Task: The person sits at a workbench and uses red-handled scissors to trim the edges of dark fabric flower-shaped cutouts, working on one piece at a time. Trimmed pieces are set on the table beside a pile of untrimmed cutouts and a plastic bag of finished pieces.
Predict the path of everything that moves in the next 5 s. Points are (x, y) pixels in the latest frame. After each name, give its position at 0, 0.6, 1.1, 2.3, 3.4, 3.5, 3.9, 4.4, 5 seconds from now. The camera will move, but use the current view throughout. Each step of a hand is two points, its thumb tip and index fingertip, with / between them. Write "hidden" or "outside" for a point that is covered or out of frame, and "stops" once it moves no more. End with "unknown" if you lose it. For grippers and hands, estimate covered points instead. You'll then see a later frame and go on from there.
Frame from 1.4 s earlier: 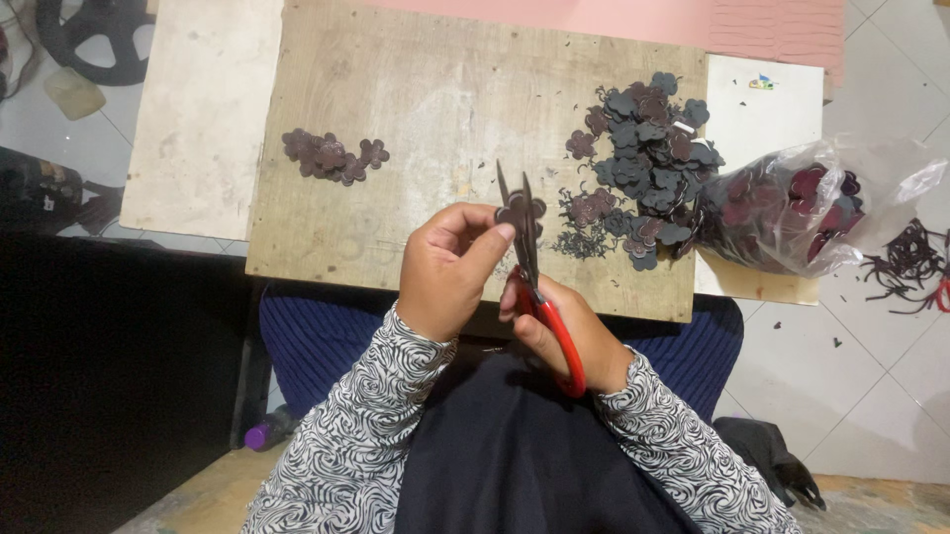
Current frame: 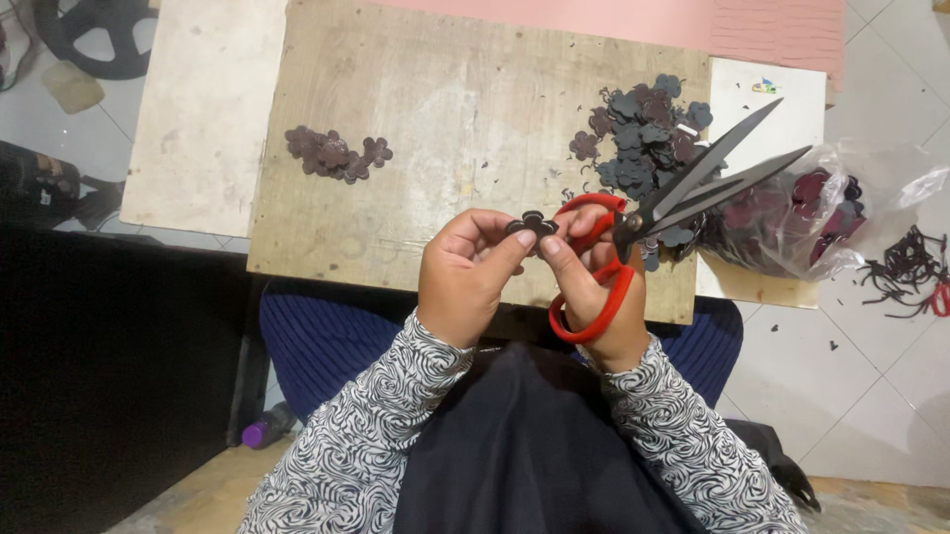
red-handled scissors: (625, 233) (644, 223) (584, 248) (538, 285) (540, 283) stops
dark fabric flower cutout: (531, 230) (538, 238) (511, 216) (521, 225) (522, 233) (524, 234) (525, 233) (533, 244) (531, 251)
left hand: (526, 237)/(521, 231) (527, 242)/(527, 235) (506, 228)/(499, 211) (513, 242)/(497, 219) (517, 242)/(513, 234) (520, 244)/(517, 239) (521, 239)/(519, 236) (524, 241)/(523, 231) (523, 250)/(519, 243)
right hand: (549, 244)/(572, 229) (567, 251)/(580, 234) (537, 285)/(548, 269) (512, 330)/(508, 292) (534, 321)/(513, 299) (538, 320)/(511, 298) stops

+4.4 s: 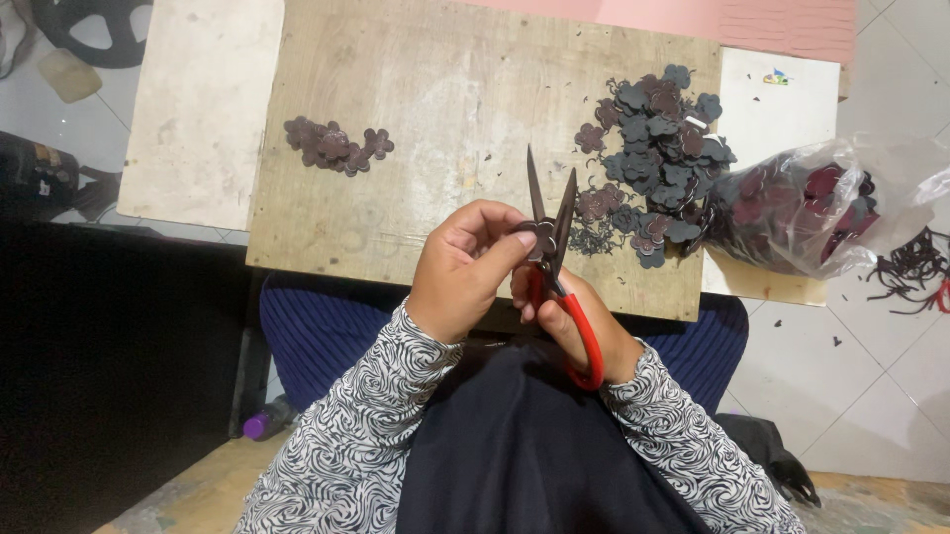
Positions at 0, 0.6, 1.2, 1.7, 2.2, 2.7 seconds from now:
left hand: (528, 234)/(526, 225) (527, 243)/(522, 236) (534, 250)/(528, 246) (537, 250)/(528, 249) (543, 255)/(534, 254) (537, 244)/(537, 237)

